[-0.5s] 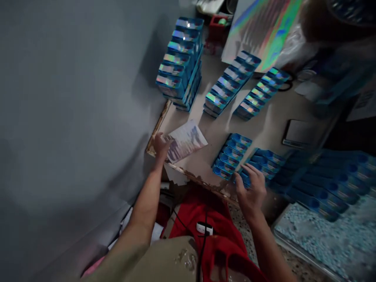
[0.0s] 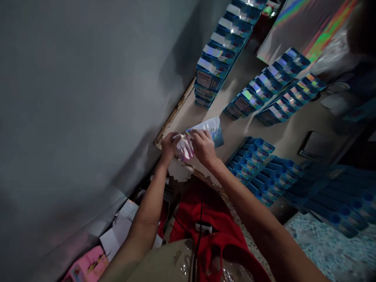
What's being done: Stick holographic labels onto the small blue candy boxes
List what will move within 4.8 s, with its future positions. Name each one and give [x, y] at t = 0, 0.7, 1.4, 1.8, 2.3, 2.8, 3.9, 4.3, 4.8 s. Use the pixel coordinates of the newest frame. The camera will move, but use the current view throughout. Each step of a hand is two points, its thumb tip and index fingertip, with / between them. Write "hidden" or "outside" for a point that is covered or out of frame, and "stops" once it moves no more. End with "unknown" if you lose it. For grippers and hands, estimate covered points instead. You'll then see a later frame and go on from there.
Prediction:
small holographic label sheet: [200, 138] [199, 142] [191, 130] [191, 130] [191, 130] [191, 130] [191, 130] [191, 130] [196, 136]
holographic label strip: hidden hidden [242, 149] [263, 141] [264, 137] [264, 140] stops
holographic label strip: hidden hidden [243, 167] [263, 158] [264, 155] [265, 153] [256, 144] [258, 147] [258, 147]
left hand: [180, 136]/[179, 136] [179, 136]/[180, 135] [236, 141]/[229, 144] [255, 136]/[250, 138] [256, 131]/[252, 134] [250, 134]/[246, 131] [248, 139]/[242, 138] [232, 137]/[229, 135] [184, 130]/[184, 129]
right hand: [191, 139]/[187, 133] [188, 148]/[189, 149] [246, 149]/[245, 155] [269, 141]/[264, 147] unknown

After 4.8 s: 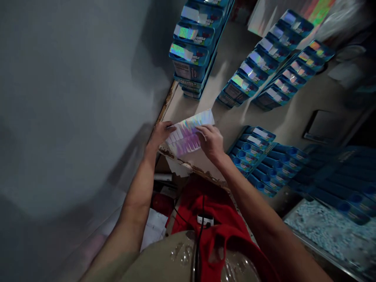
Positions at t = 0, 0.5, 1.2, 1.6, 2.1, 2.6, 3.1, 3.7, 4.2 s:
small holographic label sheet: [190, 133] [192, 142] [187, 131] stops
holographic label strip: hidden hidden [219, 145] [245, 152] [247, 144] [251, 147] stops
holographic label strip: hidden hidden [222, 163] [246, 174] [249, 168] [252, 167] [251, 162] [242, 152] [245, 155]
left hand: [175, 129]/[175, 128] [177, 136]/[179, 136] [211, 140]/[211, 143] [239, 148]/[234, 151] [240, 139]/[236, 141] [237, 141]/[230, 136] [248, 157]/[238, 157] [237, 146]/[233, 148] [227, 145]/[223, 141]
right hand: [198, 132]/[194, 129] [187, 141]/[181, 136] [226, 147]/[226, 150] [256, 155]/[251, 159] [257, 145]/[253, 149] [257, 145]/[263, 152] [266, 147]/[266, 155] [251, 152]/[259, 155] [250, 155]/[262, 157]

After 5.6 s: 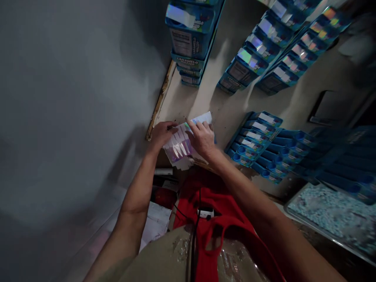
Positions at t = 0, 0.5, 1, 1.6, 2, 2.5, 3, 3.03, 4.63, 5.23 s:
small holographic label sheet: [187, 139] [189, 140] [189, 139] [186, 127] [186, 127] [186, 127] [186, 127] [186, 127] [186, 127] [189, 135]
holographic label strip: hidden hidden hidden [232, 152] [246, 155] [243, 147] [247, 149] stops
holographic label strip: hidden hidden hidden [237, 174] [250, 175] [248, 166] [255, 165] [257, 166] [242, 157] [242, 157]
left hand: [176, 130]/[178, 127] [178, 130]/[180, 127] [178, 129]/[179, 128] [229, 145]/[223, 147] [242, 148]/[235, 150] [238, 142]/[234, 143] unknown
right hand: [188, 132]/[187, 122] [190, 133]/[190, 125] [194, 138]/[194, 138] [239, 157]/[238, 159] [256, 155]/[251, 159] [250, 147]/[249, 152] [258, 146]/[263, 151] [262, 146]/[264, 151] [250, 159]/[258, 161] [202, 126]/[197, 115]

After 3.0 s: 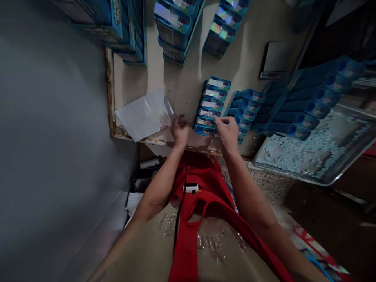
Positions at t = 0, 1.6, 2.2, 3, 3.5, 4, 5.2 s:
bundle of small blue candy boxes: [211, 106] [211, 106] [211, 106] [211, 106] [197, 113] [178, 118] [178, 118]
small holographic label sheet: [145, 115] [145, 115] [150, 124] [133, 119] [137, 116] stops
holographic label strip: [213, 136] [200, 132] stops
holographic label strip: hidden hidden hidden [191, 135] [257, 112] [246, 95] [244, 90]
holographic label strip: hidden hidden hidden [191, 145] [262, 135] [265, 118] [247, 110]
left hand: [190, 121]/[185, 118] [168, 111]/[162, 109] [148, 109]/[149, 109] [166, 102]/[160, 88] [217, 110]/[221, 100] [237, 101]/[230, 91] [233, 86]/[228, 86]
right hand: [213, 116]/[219, 121] [209, 131]/[216, 132] [157, 111]/[149, 100] [196, 136]/[197, 140] [266, 113]/[261, 118] [264, 97]/[257, 103] [257, 88]/[262, 88]

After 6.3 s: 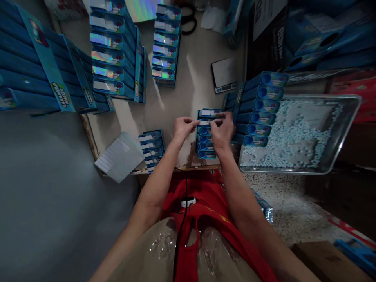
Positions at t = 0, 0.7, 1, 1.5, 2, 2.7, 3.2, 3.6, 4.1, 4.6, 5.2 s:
small holographic label sheet: [120, 157] [121, 162] [116, 169] [109, 183] [104, 185] [104, 167] [116, 159] stops
holographic label strip: hidden hidden hidden hidden hidden [123, 164] [171, 156] [202, 145] [203, 131] [207, 136] [207, 136]
holographic label strip: hidden hidden hidden hidden hidden hidden [177, 173] [207, 162] [208, 150] [211, 148] [204, 142]
left hand: [199, 121]/[195, 124] [123, 150]/[112, 144] [119, 149]/[120, 151] [110, 153]/[115, 156] [107, 154]/[112, 156] [109, 147]/[111, 149] [168, 152]/[168, 149] [196, 142]/[193, 145] [198, 129]/[196, 132] [194, 133]/[191, 132] [202, 141]/[195, 145]
right hand: [214, 122]/[218, 115] [188, 140]/[187, 135] [132, 152]/[125, 147] [125, 161]/[116, 155] [120, 155]/[109, 146] [125, 164]/[128, 164] [172, 163]/[180, 163] [208, 143]/[209, 149] [211, 131]/[211, 133] [217, 129]/[221, 130] [212, 141]/[218, 140]

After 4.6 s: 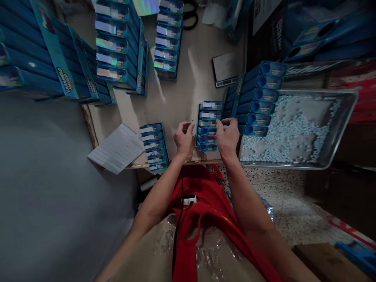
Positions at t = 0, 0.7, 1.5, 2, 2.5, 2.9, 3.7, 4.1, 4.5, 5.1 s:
small holographic label sheet: [116, 149] [116, 149] [116, 149] [127, 151] [126, 158] [123, 154] [88, 166] [110, 178] [152, 161] [163, 151]
holographic label strip: [211, 140] [205, 134] [206, 139] stops
left hand: [194, 125]/[191, 124] [202, 133]/[195, 137] [186, 132]/[183, 130] [115, 165]/[101, 168] [110, 175]/[102, 169] [100, 173]/[97, 163] outside/[12, 190] [69, 167]/[65, 170] [99, 140]/[102, 143] [116, 148]/[126, 148]
right hand: [217, 120]/[221, 122] [212, 132]/[219, 132] [218, 138]/[223, 137] unknown

